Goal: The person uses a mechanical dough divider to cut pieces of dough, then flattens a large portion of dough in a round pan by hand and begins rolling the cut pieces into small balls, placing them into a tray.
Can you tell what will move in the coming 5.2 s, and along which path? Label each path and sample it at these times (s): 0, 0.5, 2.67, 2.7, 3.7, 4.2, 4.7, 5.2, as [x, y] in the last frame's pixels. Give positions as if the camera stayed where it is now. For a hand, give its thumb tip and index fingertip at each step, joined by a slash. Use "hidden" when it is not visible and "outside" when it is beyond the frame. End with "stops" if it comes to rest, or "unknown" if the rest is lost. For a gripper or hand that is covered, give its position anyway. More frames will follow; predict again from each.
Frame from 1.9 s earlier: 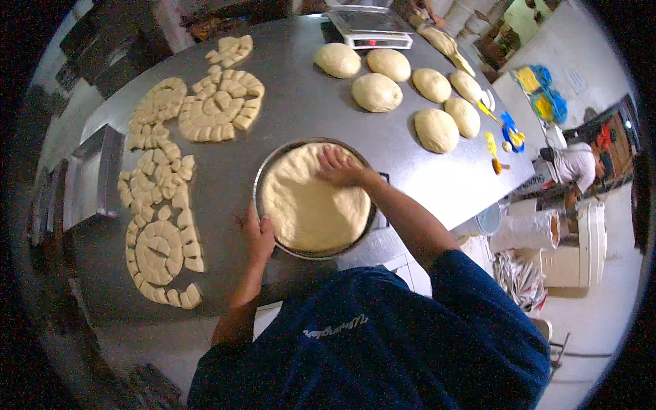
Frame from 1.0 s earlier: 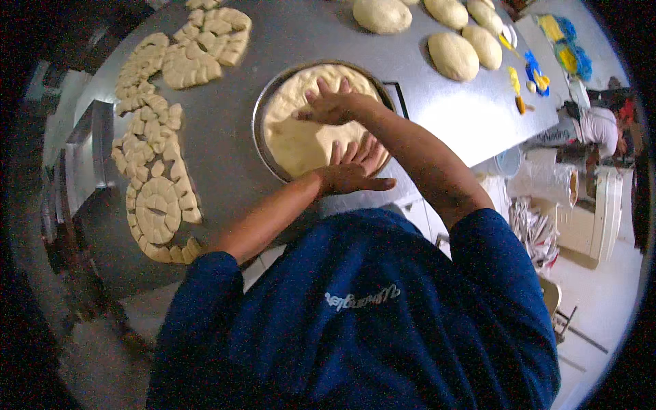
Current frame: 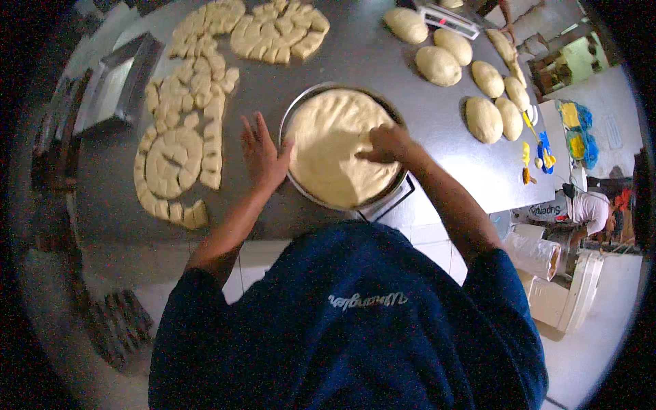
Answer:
round metal pan: [343, 147] [353, 147] [344, 144] [347, 144] [356, 148] [351, 148] [354, 158] [381, 191]
large flattened dough round: [341, 147] [351, 148] [339, 143] [342, 143] [355, 150] [350, 150] [353, 158] [377, 191]
left hand: [291, 133]/[277, 116] [293, 126]/[285, 118] [380, 221]/[381, 187] [379, 221]/[379, 189] [297, 154]/[285, 129] [289, 146]/[282, 129] [274, 162]/[255, 131] [279, 137]/[248, 118]
right hand: [358, 158]/[375, 142] [329, 207]/[312, 175] [385, 115]/[368, 115] [383, 119]/[373, 114] [305, 131]/[308, 104] [305, 162]/[303, 132] [449, 166]/[444, 170] [413, 238]/[410, 244]

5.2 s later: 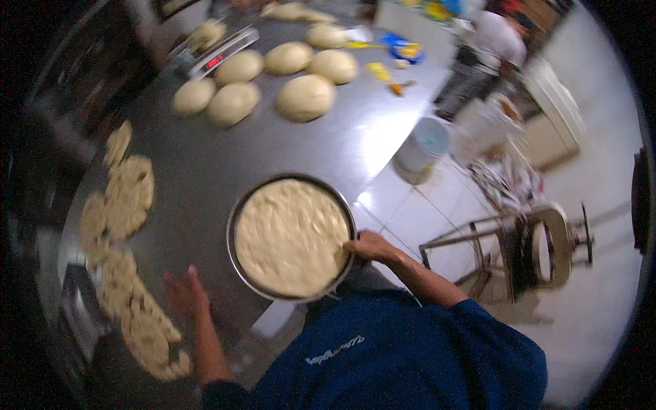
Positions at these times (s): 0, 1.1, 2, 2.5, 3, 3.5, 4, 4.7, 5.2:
round metal pan: [292, 237] [511, 275] [545, 255] stops
large flattened dough round: [291, 238] [508, 275] hidden hidden hidden hidden hidden hidden hidden
long dough divider lever: hidden [600, 226] [600, 226] [600, 226] hidden hidden [606, 285] [610, 283] [613, 218]
white and black divider latch handle: hidden [593, 237] [593, 237] [581, 234] [579, 242] [582, 244] [583, 243] [583, 243] [582, 253]
left hand: [192, 270]/[166, 274] [296, 214]/[288, 179] [597, 226]/[608, 212] [573, 221]/[572, 207] [569, 228]/[570, 217] [588, 224]/[579, 213] [621, 289]/[620, 288] [614, 263]/[626, 257] [595, 235]/[588, 230]
right hand: [346, 249]/[353, 251] [505, 291]/[501, 293] [541, 232]/[541, 232] [627, 231]/[628, 232] unknown

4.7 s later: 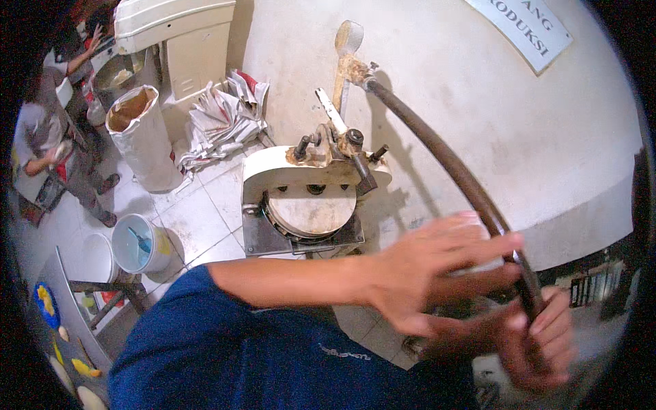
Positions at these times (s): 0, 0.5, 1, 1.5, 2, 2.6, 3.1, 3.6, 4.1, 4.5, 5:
round metal pan: [309, 218] [309, 218] [309, 218] [309, 218] [303, 229] [329, 261] [304, 285] [366, 328] [443, 403] outside outside
large flattened dough round: hidden hidden hidden hidden [289, 240] [329, 258] [299, 278] [310, 342] hidden hidden hidden
long dough divider lever: [466, 179] [364, 39] [351, 57] [346, 82] [346, 82] [346, 82] hidden hidden hidden hidden hidden
white and black divider latch handle: [345, 130] [361, 137] [355, 137] [345, 122] [325, 117] [415, 37] stops
left hand: [472, 319]/[511, 267] [357, 107]/[336, 110] [312, 154]/[298, 136] [308, 147]/[292, 128] [290, 141]/[280, 112] outside [326, 402]/outside [399, 378]/[418, 397] [430, 370]/[439, 381] [388, 385]/[407, 400] [397, 388]/[412, 402]
right hand: [569, 268]/[558, 251] outside [357, 38]/[366, 36] [311, 262]/[303, 265] [308, 254]/[308, 252] [366, 276]/[360, 270] [351, 242]/[341, 246] [270, 266]/[272, 269] [361, 373]/[366, 389] [383, 390]/outside [380, 406]/outside

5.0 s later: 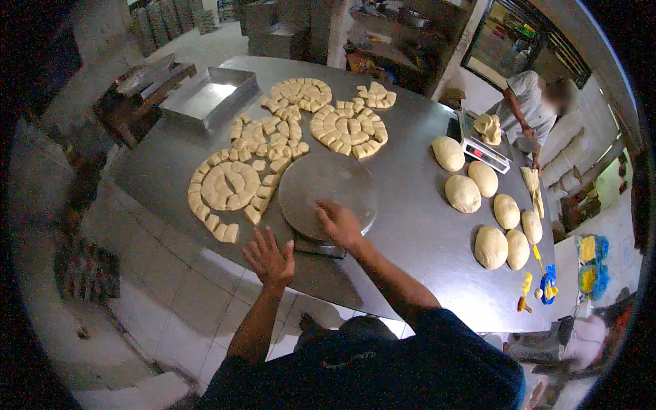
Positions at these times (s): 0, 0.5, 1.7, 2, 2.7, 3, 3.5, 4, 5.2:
round metal pan: [328, 197] [328, 191] [402, 365] outside outside outside outside hidden hidden
left hand: [288, 244]/[266, 228] [288, 240]/[265, 223] [282, 237]/[256, 218] [284, 238]/[265, 218] [346, 286]/[388, 280] [344, 272]/[384, 266] [346, 291]/[378, 282] [344, 325]/[370, 311] [167, 232]/[166, 227]
right hand: [316, 224]/[319, 205] [319, 250]/[319, 243] outside outside outside outside outside [381, 326]/[392, 301] [271, 274]/[285, 240]

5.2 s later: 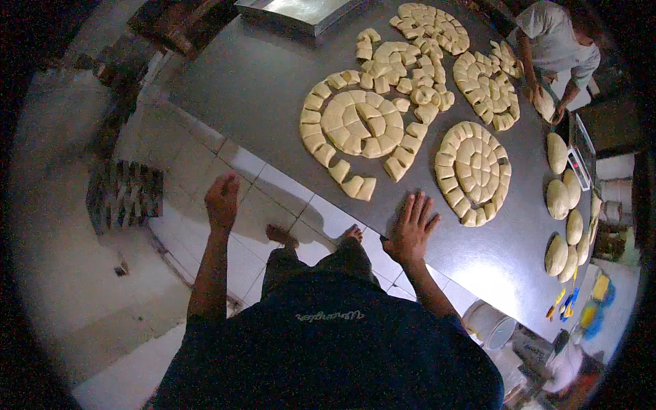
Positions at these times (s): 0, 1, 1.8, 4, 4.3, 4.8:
rectangular metal tray: [297, 12] [297, 12] [311, 6] [305, 6] stops
small dough piece: [322, 154] [311, 126] [291, 146] [248, 48] [235, 58] [218, 78]
small dough piece: hidden hidden hidden [272, 108] [303, 94] [264, 127]
small dough piece: hidden hidden hidden [267, 98] [302, 71] [302, 71]
left hand: [235, 184]/[232, 177] [282, 91]/[274, 65] [295, 37]/[297, 20] [252, 50]/[251, 43] [240, 56]/[241, 51] [229, 83]/[232, 81]
right hand: [389, 232]/[413, 195] [299, 120]/[309, 113] [280, 139]/[288, 134] [265, 95]/[280, 103] [296, 85]/[304, 92] [252, 120]/[258, 116]

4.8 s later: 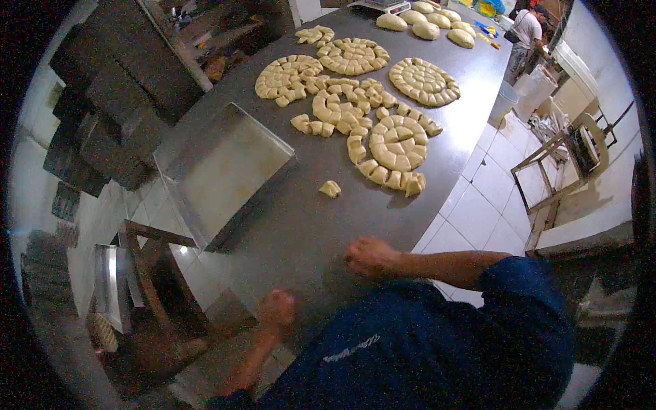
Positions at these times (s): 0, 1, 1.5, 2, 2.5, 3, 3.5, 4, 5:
small dough piece: [279, 303] [299, 274] [275, 257] [302, 257] [290, 257] [292, 259] [205, 230] stops
small dough piece: [361, 255] [336, 245] [330, 221] [326, 233] [351, 226] [301, 254] [211, 236] stops
small dough piece: [329, 189] [329, 189] [329, 189] [329, 189] [329, 189] [329, 189] [329, 189] [312, 206] [278, 240]
small dough piece: hidden hidden hidden hidden hidden hidden [377, 195] [404, 187] [319, 209]
left hand: [292, 290]/[289, 286] [300, 273]/[298, 268] [282, 250]/[277, 241] [302, 248]/[297, 241] [266, 250]/[243, 239] [258, 250]/[239, 243] [255, 252]/[235, 244] [252, 253]/[233, 244] [292, 236]/[285, 232]
right hand: [354, 265]/[349, 258] [327, 248]/[326, 243] [318, 229]/[318, 219] [316, 236]/[315, 226] [336, 227]/[335, 219] [298, 264]/[292, 247] [230, 226]/[232, 212] [397, 189]/[414, 175] [314, 205]/[314, 195]

